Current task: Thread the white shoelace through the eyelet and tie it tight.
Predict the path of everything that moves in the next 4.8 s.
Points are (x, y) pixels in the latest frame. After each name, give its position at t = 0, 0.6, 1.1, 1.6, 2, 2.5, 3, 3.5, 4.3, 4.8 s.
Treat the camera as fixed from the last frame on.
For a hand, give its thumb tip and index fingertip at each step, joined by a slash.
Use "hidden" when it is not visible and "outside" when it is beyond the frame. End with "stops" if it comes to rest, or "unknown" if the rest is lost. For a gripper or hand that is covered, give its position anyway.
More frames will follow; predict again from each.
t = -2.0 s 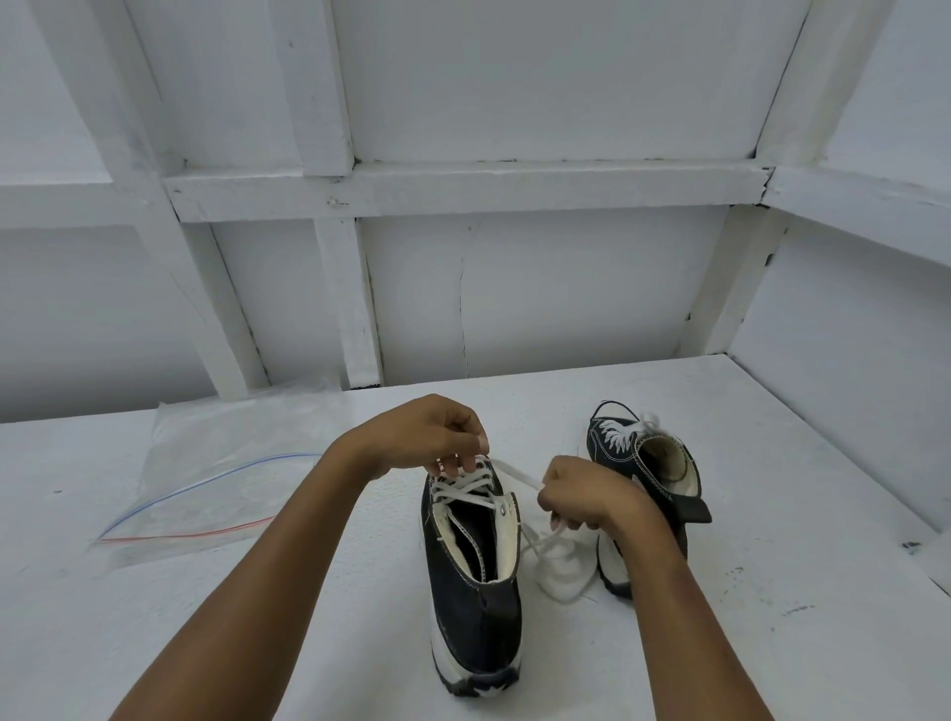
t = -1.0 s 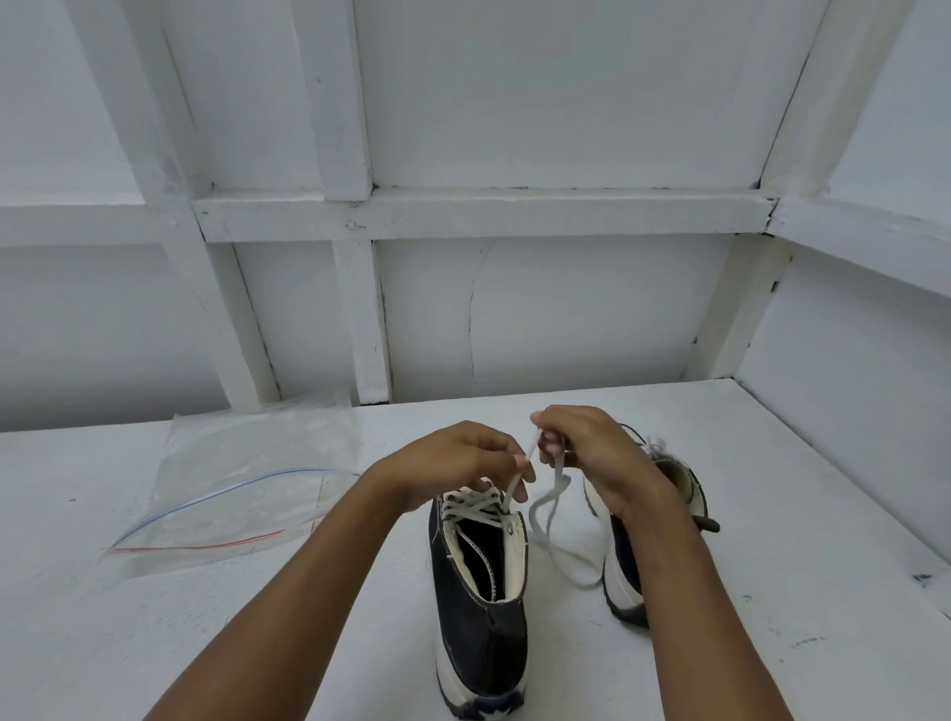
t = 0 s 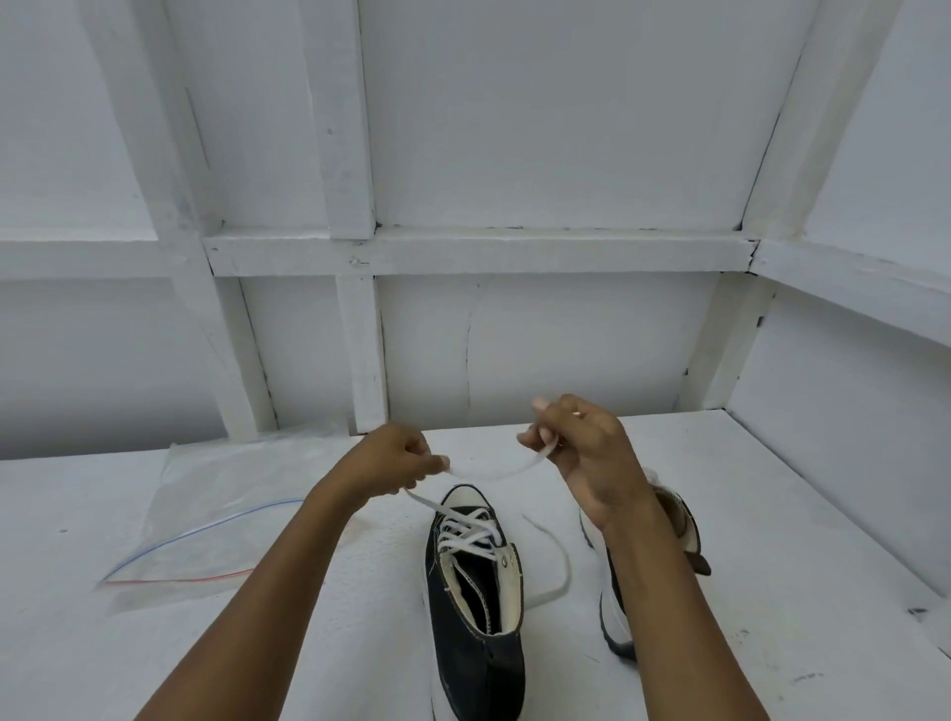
white shoelace: (464, 517) (462, 531) (454, 531) (451, 528) (451, 528) (446, 531) (450, 533) (446, 534) (465, 531) (465, 540)
left hand: (448, 461)/(423, 472) (442, 546)/(433, 568) (437, 551)/(436, 571) (441, 549)/(439, 569) (435, 548)/(441, 573) (437, 557)/(438, 576) (440, 555)/(438, 574) (431, 552)/(439, 576) (426, 552)/(420, 574) (422, 567)/(427, 554)
right hand: (532, 404)/(555, 432) (481, 544)/(475, 546) (468, 549)/(481, 551) (467, 532)/(474, 522) (448, 536)/(454, 532) (457, 542)/(469, 542) (470, 548)/(479, 550) (441, 553)/(458, 549) (476, 445)/(487, 462) (515, 552)/(509, 530)

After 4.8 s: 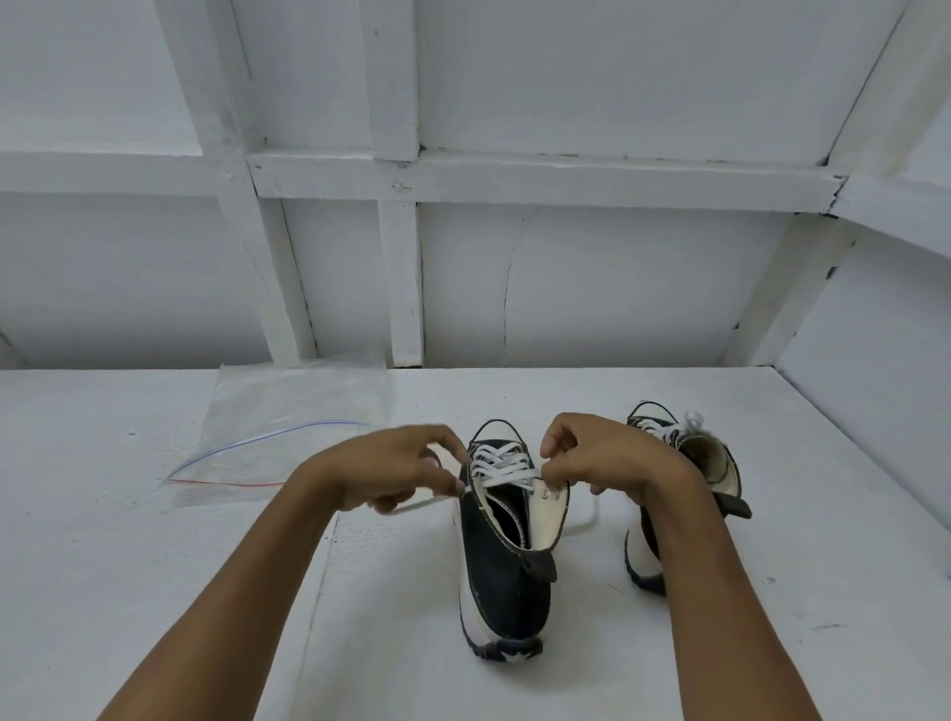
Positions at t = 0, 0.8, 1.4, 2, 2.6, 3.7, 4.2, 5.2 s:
white shoelace: (499, 468) (484, 452) (473, 423) (476, 471) (480, 482) (505, 461) (506, 473) (511, 473)
left hand: (456, 489)/(461, 478) (479, 345)/(456, 375) (467, 240)/(469, 273) (480, 339)/(494, 327) (516, 486)/(526, 470) (518, 417)/(501, 431) (517, 424)/(508, 437) (529, 426)/(526, 437)
right hand: (548, 483)/(543, 463) (498, 391)/(501, 400) (453, 364)/(461, 376) (496, 447)/(535, 460) (553, 494)/(548, 502) (592, 412)/(590, 415) (552, 444)/(571, 471) (533, 507)/(532, 517)

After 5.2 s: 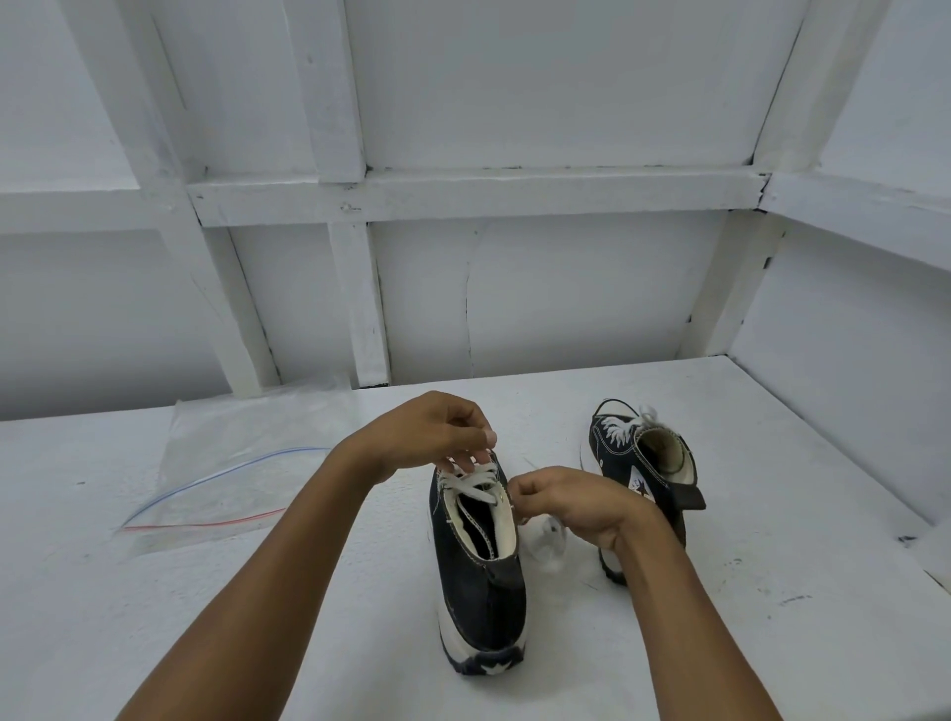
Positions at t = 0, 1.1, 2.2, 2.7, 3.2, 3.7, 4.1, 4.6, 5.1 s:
white shoelace: (478, 483) (473, 442) (467, 477) (459, 475) (454, 474) (458, 477) (460, 479) (461, 484) (466, 469)
left hand: (492, 435)/(491, 445) (474, 284)/(440, 319) (445, 492)/(445, 514) (440, 486)/(446, 514) (431, 492)/(447, 515) (343, 397)/(336, 413) (410, 480)/(413, 494) (433, 503)/(425, 522) (422, 363)/(430, 382)
right hand: (501, 515)/(502, 525) (568, 314)/(568, 333) (469, 488)/(470, 486) (467, 496)/(476, 497) (450, 501)/(463, 505) (457, 389)/(491, 444) (482, 482)/(486, 451) (503, 481)/(505, 506) (512, 352)/(509, 377)

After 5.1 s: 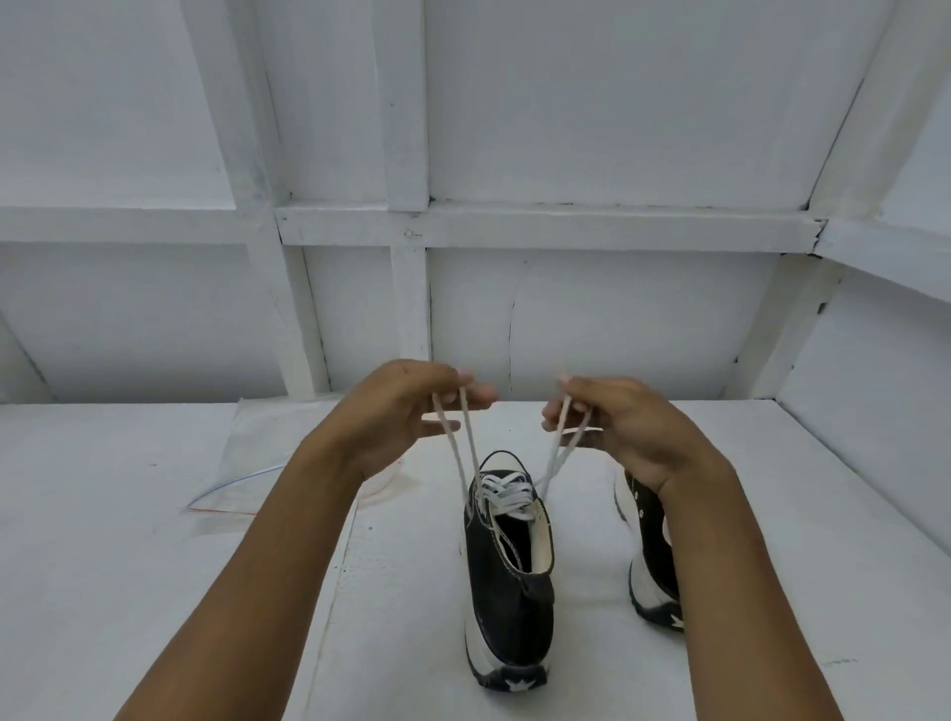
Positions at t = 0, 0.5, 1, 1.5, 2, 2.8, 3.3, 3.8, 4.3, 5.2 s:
white shoelace: (505, 485) (506, 478) (504, 498) (504, 514) (530, 512) (526, 506) (525, 506) (542, 491) (510, 472) (501, 498)
left hand: (473, 381)/(476, 400) (477, 227)/(492, 219) (492, 411)/(496, 415) (518, 501)/(525, 502) (534, 514)/(533, 494) (517, 467)/(514, 466) (514, 474)/(514, 473) (559, 452)/(554, 483) (544, 406)/(513, 423) (488, 506)/(483, 531)
right hand: (556, 378)/(551, 402) (569, 234)/(561, 237) (554, 441)/(569, 461) (547, 505)/(551, 526) (554, 517)/(549, 533) (552, 473)/(574, 510) (555, 500)/(551, 512) (572, 401)/(560, 432) (611, 358)/(624, 372) (509, 503)/(518, 504)

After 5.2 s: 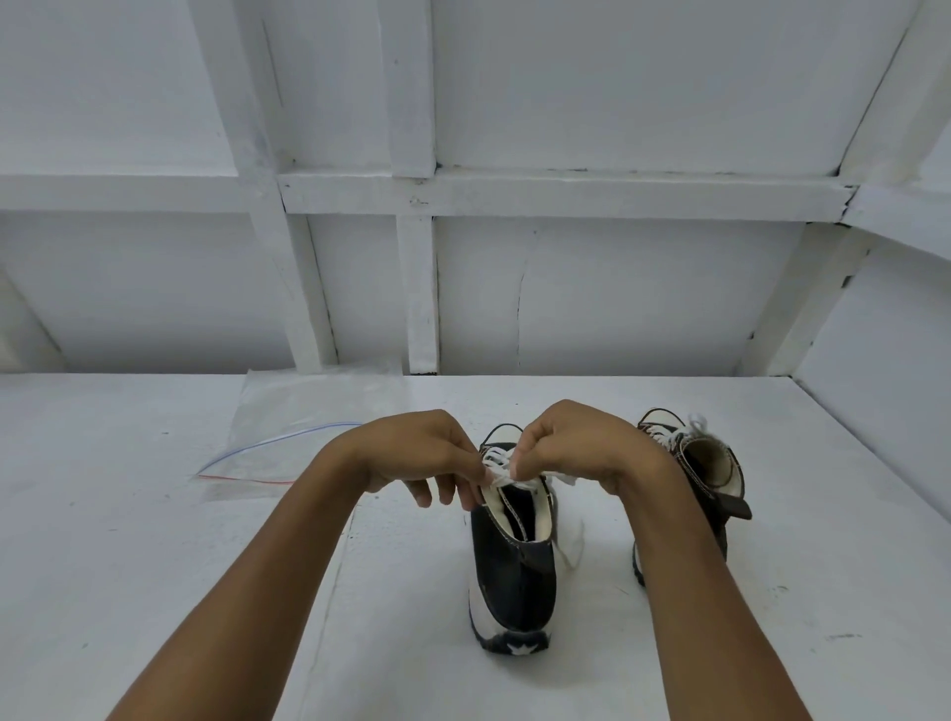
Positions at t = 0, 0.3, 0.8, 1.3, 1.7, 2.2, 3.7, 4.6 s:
black high-top sneaker: (513, 543) (512, 543) (513, 543) (512, 542) (512, 543) (514, 542) (534, 542) (508, 484)
white shoelace: (505, 468) (503, 468) (501, 467) (492, 460) (502, 467) (496, 473) (471, 542) (471, 542)
left hand: (492, 475)/(486, 499) (487, 474)/(484, 499) (483, 473)/(483, 497) (470, 478)/(472, 500) (443, 389)/(423, 409) (454, 467)/(447, 486) (518, 461)/(501, 464) (509, 405)/(475, 402)
right hand: (513, 473)/(522, 475) (510, 476)/(526, 475) (509, 472)/(514, 474) (480, 467)/(523, 481) (494, 412)/(539, 450) (543, 483)/(547, 467) (561, 457)/(559, 459) (517, 395)/(531, 392)

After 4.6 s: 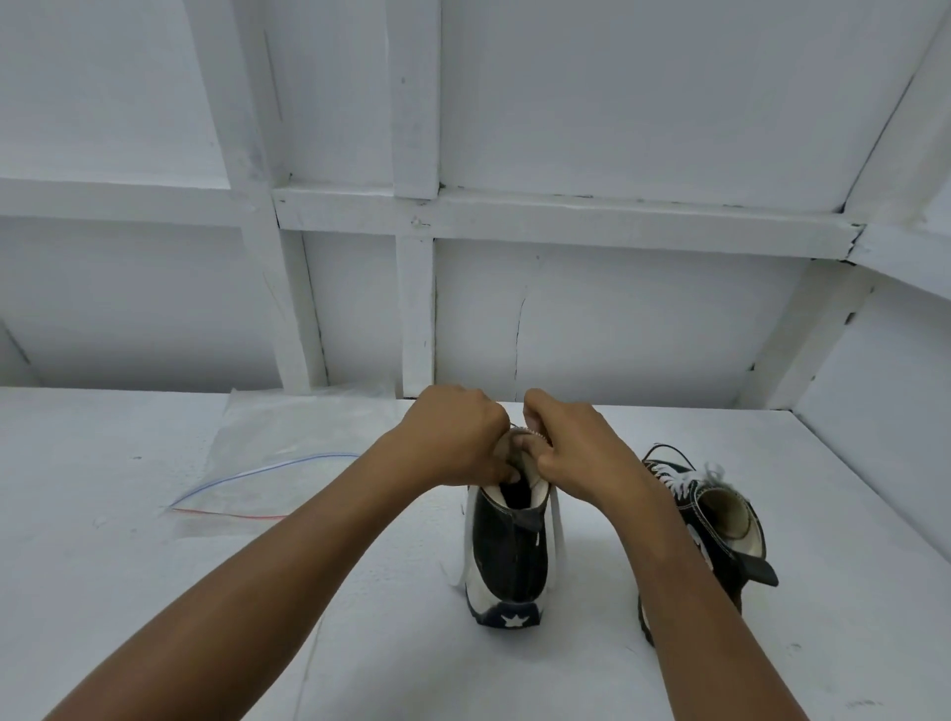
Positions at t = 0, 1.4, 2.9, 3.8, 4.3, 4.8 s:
black high-top sneaker: (508, 528) (498, 505) stops
white shoelace: (556, 528) (548, 444) (509, 395) (512, 430) (515, 429) (511, 420)
left hand: (511, 443)/(475, 438) (471, 416)/(457, 432) (492, 366)/(513, 372) (473, 375)/(482, 391) (487, 415)/(481, 429) (493, 377)/(507, 404)
right hand: (521, 433)/(537, 431) (556, 409)/(557, 433) (539, 364)/(532, 378) (573, 398)/(571, 404) (547, 430)/(545, 444) (543, 388)/(532, 405)

